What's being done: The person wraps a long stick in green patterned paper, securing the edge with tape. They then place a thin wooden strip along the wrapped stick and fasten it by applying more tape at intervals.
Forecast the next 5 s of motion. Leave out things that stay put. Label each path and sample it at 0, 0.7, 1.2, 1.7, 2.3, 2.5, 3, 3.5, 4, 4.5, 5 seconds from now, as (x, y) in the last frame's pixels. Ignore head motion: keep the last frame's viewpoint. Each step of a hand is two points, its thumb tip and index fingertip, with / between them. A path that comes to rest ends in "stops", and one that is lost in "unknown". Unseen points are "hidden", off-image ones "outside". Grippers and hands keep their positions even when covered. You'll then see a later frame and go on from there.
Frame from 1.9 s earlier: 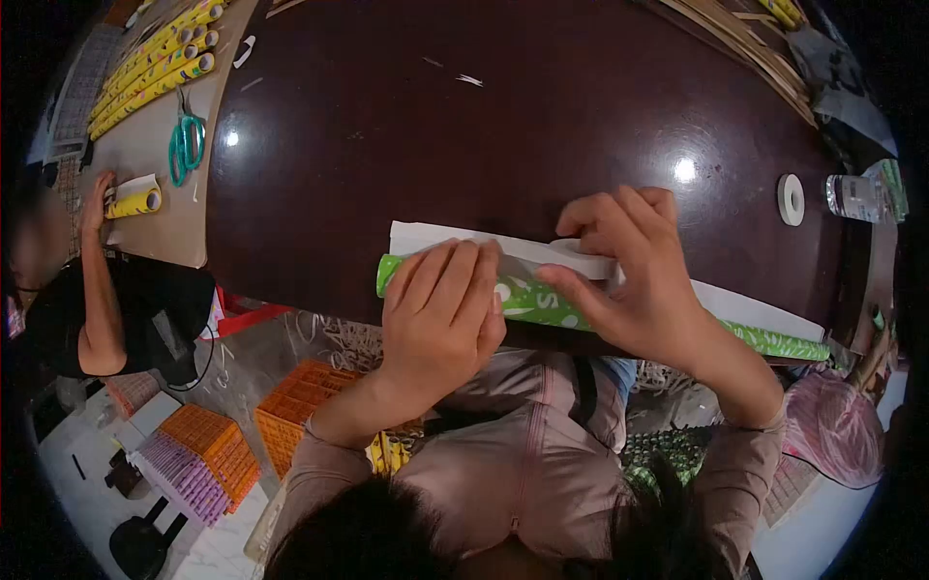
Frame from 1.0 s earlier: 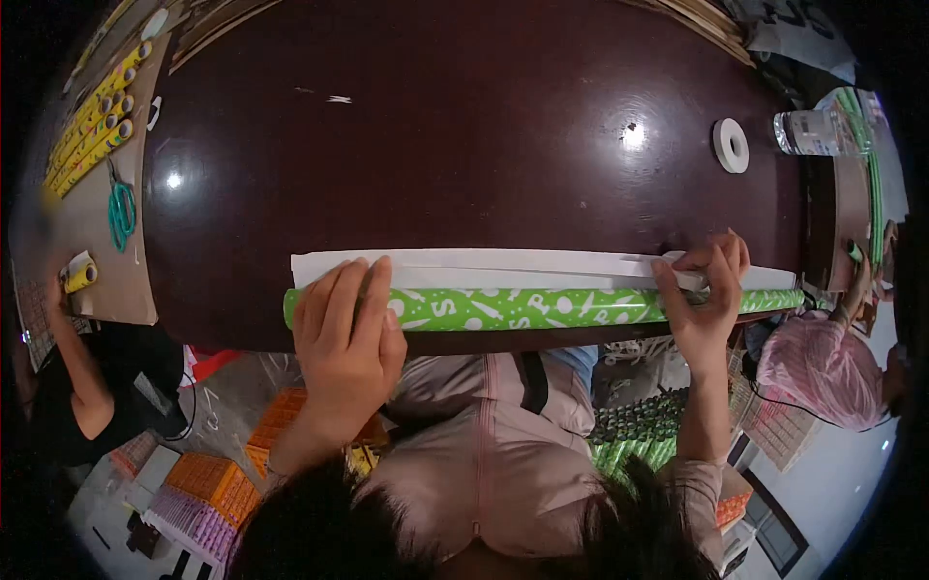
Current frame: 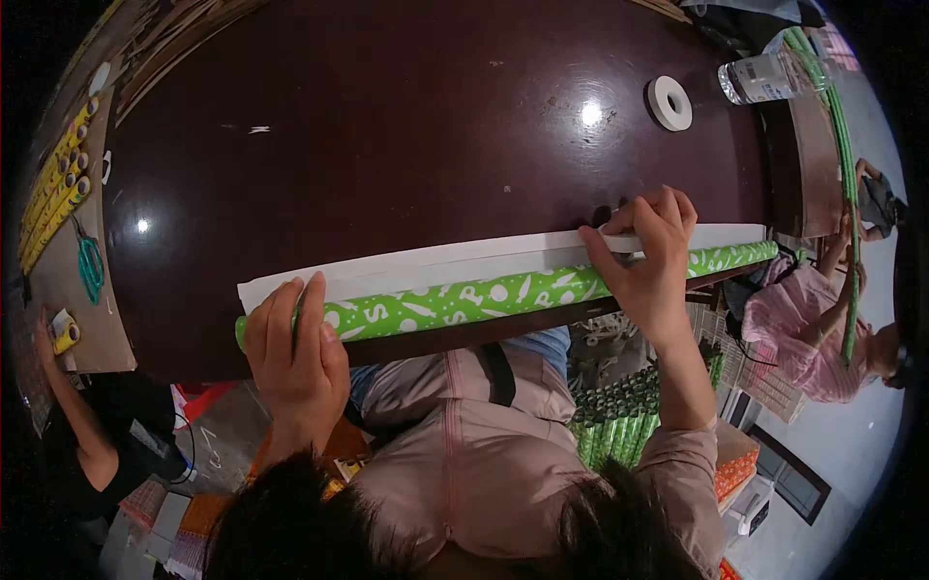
stick wrapped in green patterned paper: (511, 293) (507, 295) (507, 296) (528, 294) (527, 294) (523, 295) (481, 307) (488, 301) (535, 292) (549, 291) (545, 292)
small white tape roll: (626, 242) (620, 244) (622, 245) (623, 246) (623, 248) (617, 249) (509, 265) (725, 244) (713, 239) stops
left hand: (316, 327)/(315, 283) (315, 327)/(315, 283) (375, 326)/(353, 281) (514, 317)/(491, 263) (593, 306)/(568, 255) (582, 303)/(563, 258) (462, 321)/(448, 271) (466, 317)/(454, 257) (455, 317)/(450, 255) (450, 321)/(444, 256) (455, 321)/(454, 258)
right hand: (591, 236)/(614, 236) (591, 233)/(614, 235) (592, 234)/(615, 236) (593, 232)/(616, 237) (592, 233)/(616, 238) (587, 233)/(612, 238) (482, 250)/(509, 248) (700, 242)/(719, 237) (684, 234)/(708, 233) stops

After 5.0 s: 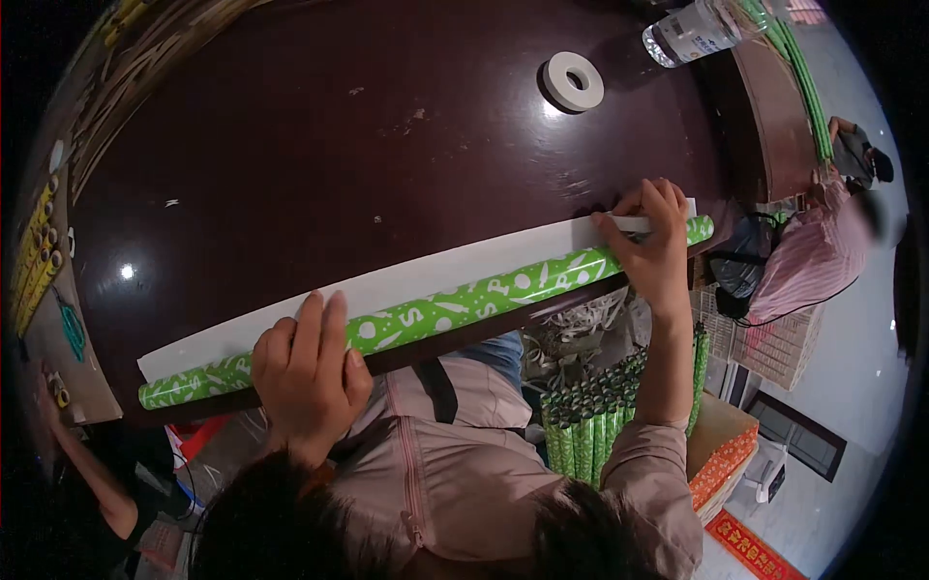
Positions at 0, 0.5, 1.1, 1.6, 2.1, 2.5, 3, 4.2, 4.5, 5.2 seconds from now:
stick wrapped in green patterned paper: (433, 315) (425, 319) (531, 294) (549, 283) (566, 292) (562, 298) (566, 300) (522, 294) (471, 308) (414, 330)
small white tape roll: (633, 223) (632, 225) (610, 240) (709, 224) (720, 232) (714, 232) (707, 233) (704, 229) (688, 223) (687, 223)
left hand: (345, 353)/(332, 295) (534, 305)/(512, 258) (565, 297)/(557, 244) (558, 304)/(553, 240) (543, 316)/(552, 256) (542, 320)/(546, 262) (551, 322)/(550, 264) (561, 292)/(573, 241) (522, 318)/(504, 279) (499, 329)/(490, 297)
right hand: (603, 218)/(625, 216) (602, 218)/(623, 218) (584, 232)/(604, 227) (691, 224)/(705, 214) (695, 227)/(711, 229) (689, 230)/(706, 226) (687, 229)/(702, 225) (685, 222)/(700, 217) (674, 222)/(687, 208) (571, 253)/(576, 206)

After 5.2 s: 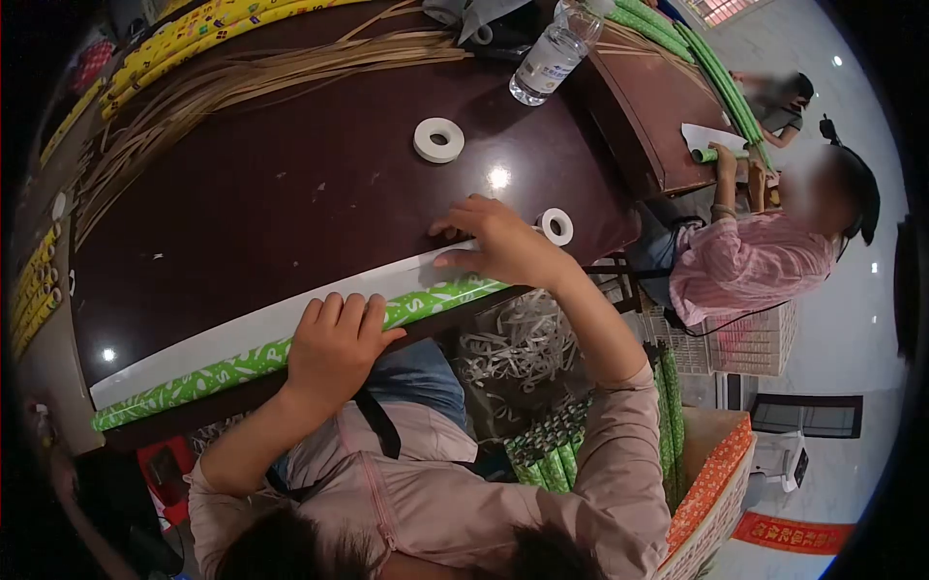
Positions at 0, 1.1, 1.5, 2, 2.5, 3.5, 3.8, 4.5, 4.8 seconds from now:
stick wrapped in green patterned paper: (319, 336) (332, 329) (336, 325) (342, 320) (363, 318) (364, 318) (362, 319) (384, 315) (385, 313)
right hand: (439, 265)/(437, 227) (480, 250)/(450, 233) (508, 254)/(497, 224) (493, 293)/(485, 261) (502, 283)/(502, 240) (496, 243)/(494, 233) (510, 237)/(498, 223) (535, 240)/(540, 233) (534, 239)/(539, 233)

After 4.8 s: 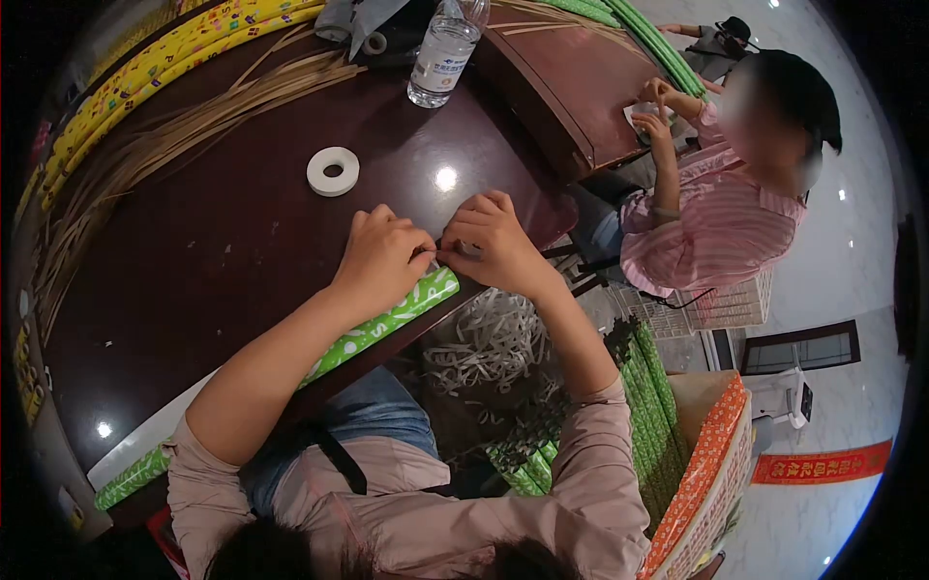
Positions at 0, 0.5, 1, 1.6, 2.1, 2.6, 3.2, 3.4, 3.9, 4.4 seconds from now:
stick wrapped in green patterned paper: (312, 368) (310, 366) (291, 375) (294, 378) (221, 414) (250, 400) (263, 394) (231, 412) (236, 408) (244, 405)
small white tape roll: (467, 249) (457, 202) (447, 162) (470, 178) (470, 178) (470, 178) (423, 137) (408, 142) (354, 162) (354, 162)
left hand: (429, 258)/(426, 255) (426, 254)/(424, 251) (433, 257)/(430, 246) (424, 250)/(424, 226) (405, 390)/(399, 325) (161, 481)/(141, 451) (170, 471)/(162, 443) (182, 459)/(170, 432) (193, 458)/(186, 434) (200, 459)/(179, 437)
right hand: (451, 257)/(453, 251) (458, 261)/(456, 253) (440, 171)/(448, 152) (396, 342)/(412, 304) (372, 351)/(363, 312) (448, 298)/(458, 260) (423, 149)/(433, 123) (295, 163)/(291, 138) (141, 446)/(141, 437) (141, 433)/(135, 421)

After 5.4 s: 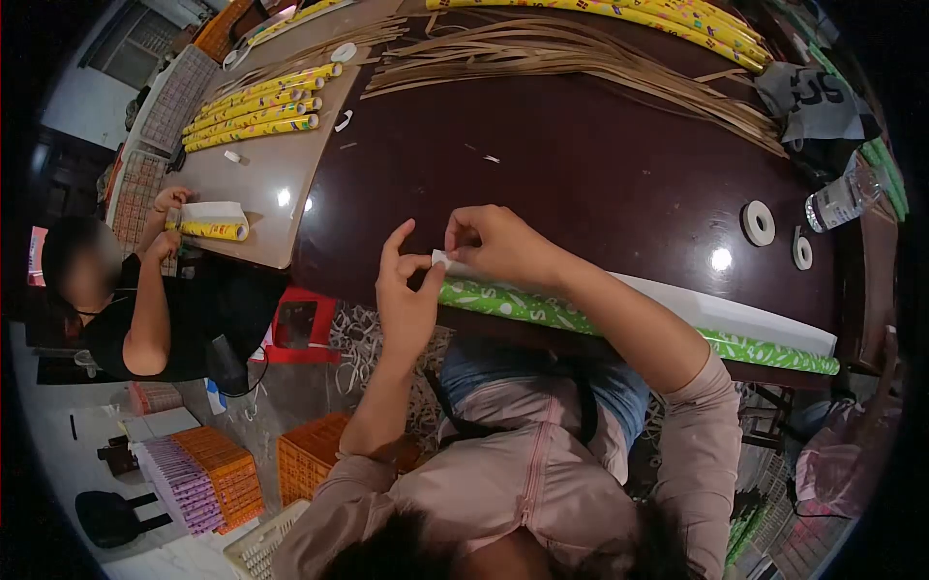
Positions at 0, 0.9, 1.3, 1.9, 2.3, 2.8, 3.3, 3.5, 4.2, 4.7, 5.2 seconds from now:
left hand: (439, 268)/(412, 223) (436, 265)/(380, 219) stops
right hand: (454, 261)/(451, 251) (447, 263)/(450, 256) (447, 261)/(449, 254) (444, 262)/(449, 255) (443, 260)/(449, 251) (452, 259)/(455, 251) (446, 260)/(449, 255) (447, 259)/(449, 254) (465, 237)/(475, 232) (478, 229)/(489, 226) (482, 225)/(492, 224)

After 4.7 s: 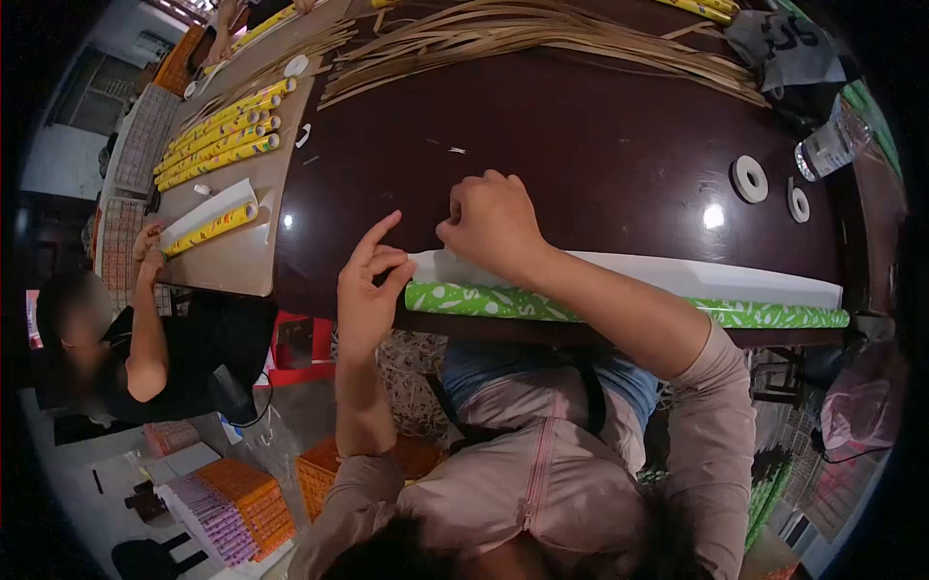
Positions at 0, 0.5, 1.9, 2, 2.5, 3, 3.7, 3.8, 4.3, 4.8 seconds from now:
stick wrapped in green patterned paper: (631, 309) (638, 310) (667, 307) (670, 308) (665, 305) (648, 309) (652, 304) (653, 304) (641, 303) (631, 301)
white tape backing strip: (446, 239) (448, 240) (785, 330) (783, 330) (730, 278) (708, 277) (885, 361) hidden (797, 416) hidden
left hand: (413, 266)/(396, 217) (397, 259)/(390, 228) (446, 304)/(472, 275) (446, 304)/(473, 274) (438, 306)/(457, 269) (617, 317)/(634, 280) (614, 318)/(631, 284) (613, 317)/(631, 282) (616, 317)/(632, 281) (620, 324)/(636, 288)
right hand: (451, 227)/(462, 222) (454, 222)/(465, 219) (854, 397)/(858, 396) (848, 373)/(861, 369) (687, 331)/(695, 292) (654, 332)/(678, 277) unknown

